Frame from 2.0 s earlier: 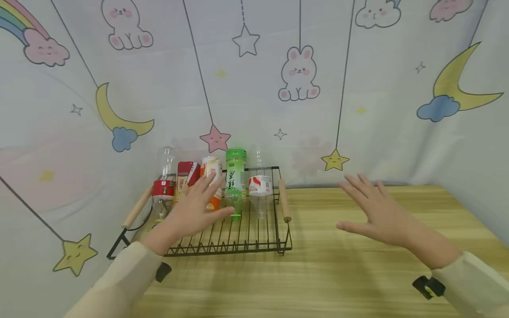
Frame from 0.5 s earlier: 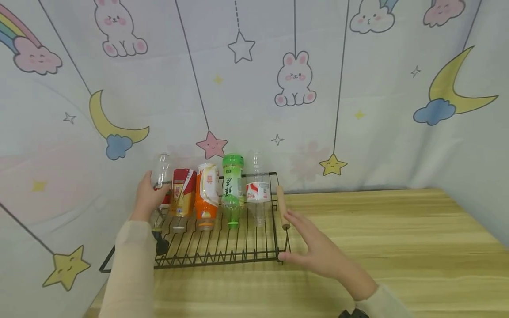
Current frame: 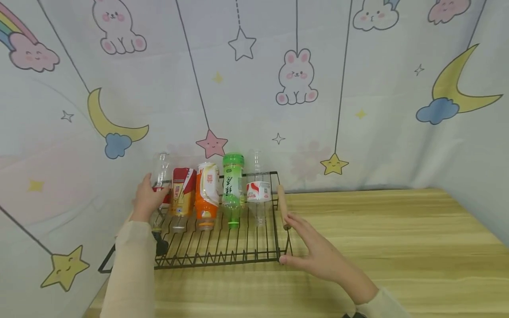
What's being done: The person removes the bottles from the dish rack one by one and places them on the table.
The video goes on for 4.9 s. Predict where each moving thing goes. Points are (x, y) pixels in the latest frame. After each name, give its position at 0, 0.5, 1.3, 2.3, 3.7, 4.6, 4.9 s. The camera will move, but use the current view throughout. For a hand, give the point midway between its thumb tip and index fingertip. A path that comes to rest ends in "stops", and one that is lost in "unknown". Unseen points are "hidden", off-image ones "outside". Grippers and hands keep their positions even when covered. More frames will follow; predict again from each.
clear plastic bottle with red label: (161, 193) (160, 192) (160, 193) (152, 180) (199, 169) (237, 186) (245, 195)
left hand: (157, 180) (158, 183) (156, 185) (149, 168) (200, 158) (238, 180) (248, 189)

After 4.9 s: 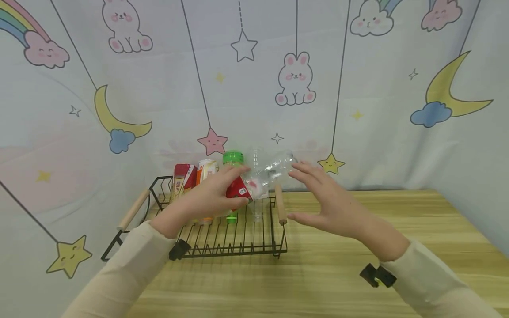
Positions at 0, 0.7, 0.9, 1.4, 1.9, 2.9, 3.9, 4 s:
clear plastic bottle with red label: (243, 188) (264, 209) (269, 216) (277, 224) (282, 229) (286, 218) (353, 181) (361, 177)
left hand: (246, 184) (271, 209) (275, 214) (283, 221) (288, 225) (280, 216) (220, 176) (215, 174)
right hand: (284, 193) (281, 191) (283, 194) (283, 207) (288, 215) (297, 216) (364, 191) (371, 189)

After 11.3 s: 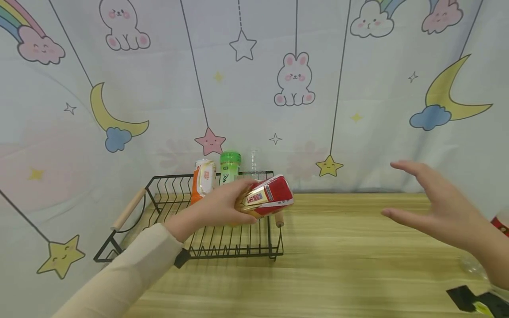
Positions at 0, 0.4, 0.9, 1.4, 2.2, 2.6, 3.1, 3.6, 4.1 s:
bottle with yellow and red label: (259, 199) (272, 208) (288, 221) (299, 232) (304, 240) (306, 241) (309, 231) (328, 213) (364, 185)
left hand: (255, 201) (268, 210) (282, 223) (293, 233) (298, 243) (300, 243) (293, 221) (271, 190) (241, 167)
right hand: (380, 188) (354, 189) (323, 194) (300, 206) (294, 226) (295, 227) (304, 215) (326, 203) (366, 181)

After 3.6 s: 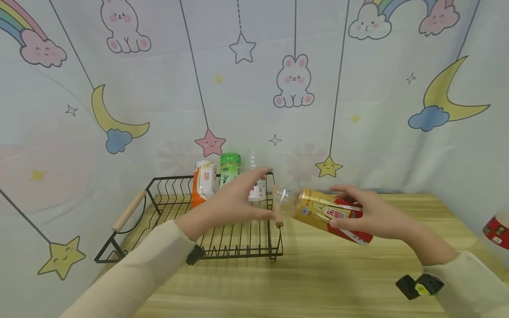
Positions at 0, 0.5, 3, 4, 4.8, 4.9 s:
bottle with yellow and red label: (327, 213) (361, 186) (426, 202) (421, 211) stops
left hand: (270, 190) (241, 168) (197, 174) (201, 183) stops
right hand: (325, 203) (365, 182) (424, 207) (420, 213) unknown

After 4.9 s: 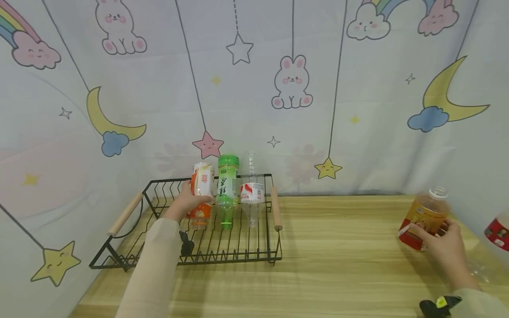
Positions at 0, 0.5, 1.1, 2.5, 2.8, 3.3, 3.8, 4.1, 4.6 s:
bottle with orange and white label: (201, 194) (201, 186) (199, 173) (245, 180) (258, 192) (278, 212) (292, 239) (290, 251) (289, 264)
left hand: (199, 188) (198, 181) (195, 169) (240, 177) (255, 189) (275, 211) (290, 234) (294, 243) (296, 254)
right hand: (423, 217) (433, 205) (445, 186) (375, 179) (357, 185) (328, 203) (307, 230) (300, 243) (298, 259)

